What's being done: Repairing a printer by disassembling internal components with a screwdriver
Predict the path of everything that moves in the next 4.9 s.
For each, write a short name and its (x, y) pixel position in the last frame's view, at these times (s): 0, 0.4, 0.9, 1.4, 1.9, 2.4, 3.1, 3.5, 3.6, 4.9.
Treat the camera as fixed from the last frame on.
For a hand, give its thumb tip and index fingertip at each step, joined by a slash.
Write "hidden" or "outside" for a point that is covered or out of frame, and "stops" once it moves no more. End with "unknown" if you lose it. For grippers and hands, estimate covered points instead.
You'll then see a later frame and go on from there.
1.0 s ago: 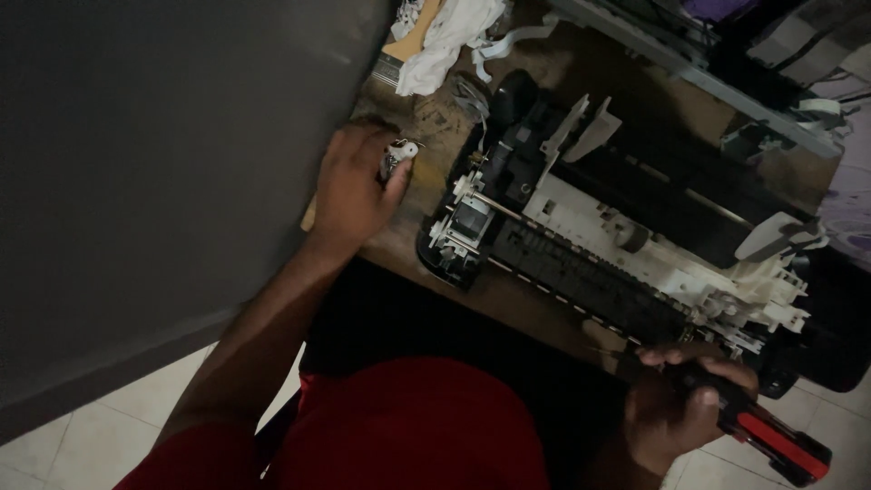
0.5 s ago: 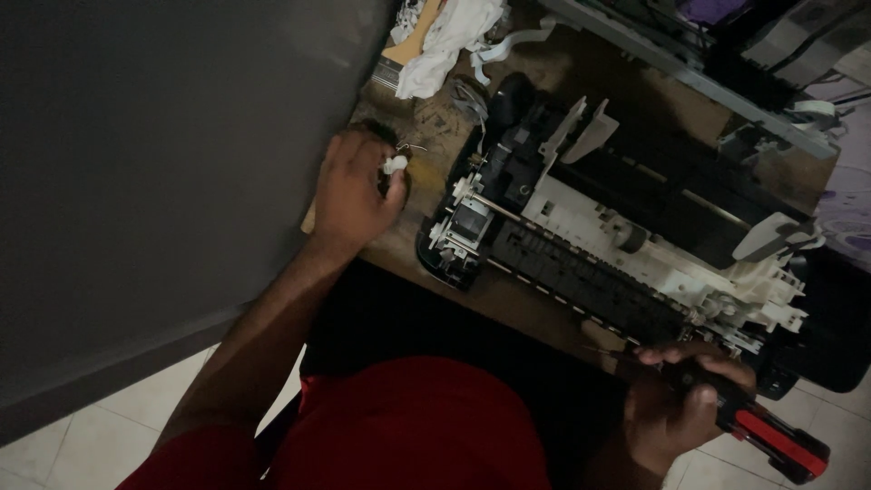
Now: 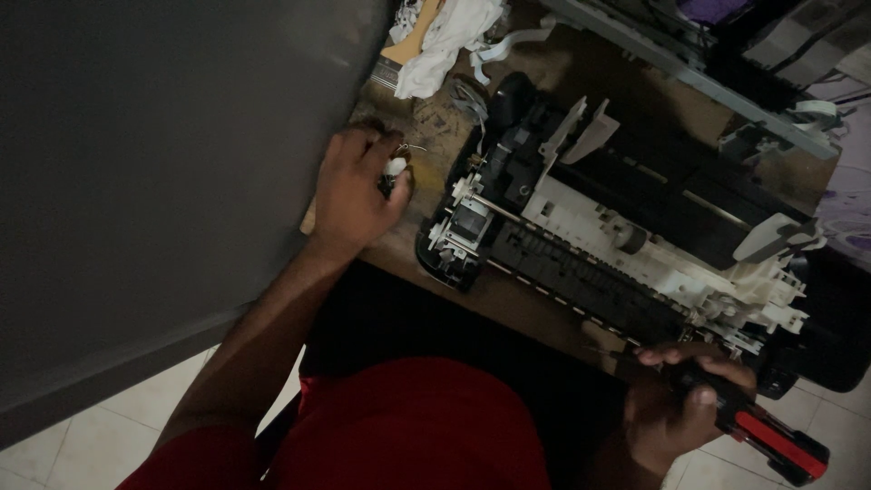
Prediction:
red and black screwdriver: (721, 402) (721, 402) (720, 402) (720, 399) (722, 399) (723, 397) (812, 455) outside (828, 489) (759, 439)
left hand: (405, 173)/(397, 134) (412, 173)/(397, 136) (416, 174)/(405, 133) (421, 174)/(402, 127) (423, 175)/(409, 131) (422, 170)/(394, 123) (407, 178)/(396, 136) (411, 193)/(398, 155) (400, 195)/(401, 153) (433, 199)/(443, 159)
right hand: (702, 384)/(705, 365) (702, 383)/(704, 364) (704, 383)/(703, 365) (704, 383)/(703, 363) (705, 385)/(705, 363) (711, 383)/(707, 364) (815, 449)/(802, 420) (870, 487)/(853, 470) (836, 467)/(827, 449) (752, 413)/(753, 392)

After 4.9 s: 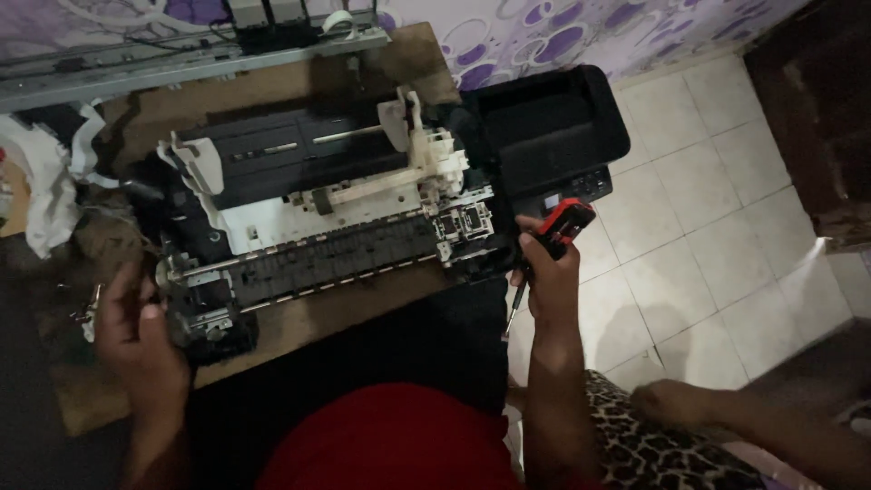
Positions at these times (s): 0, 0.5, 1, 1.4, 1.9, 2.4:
red and black screwdriver: (544, 248) (544, 253) (545, 255) (545, 253) (587, 250) (418, 271)
right hand: (523, 236)/(518, 220) (525, 240)/(521, 222) (526, 242)/(522, 222) (524, 243)/(521, 223) (560, 237)/(564, 217) (401, 300)/(391, 250)

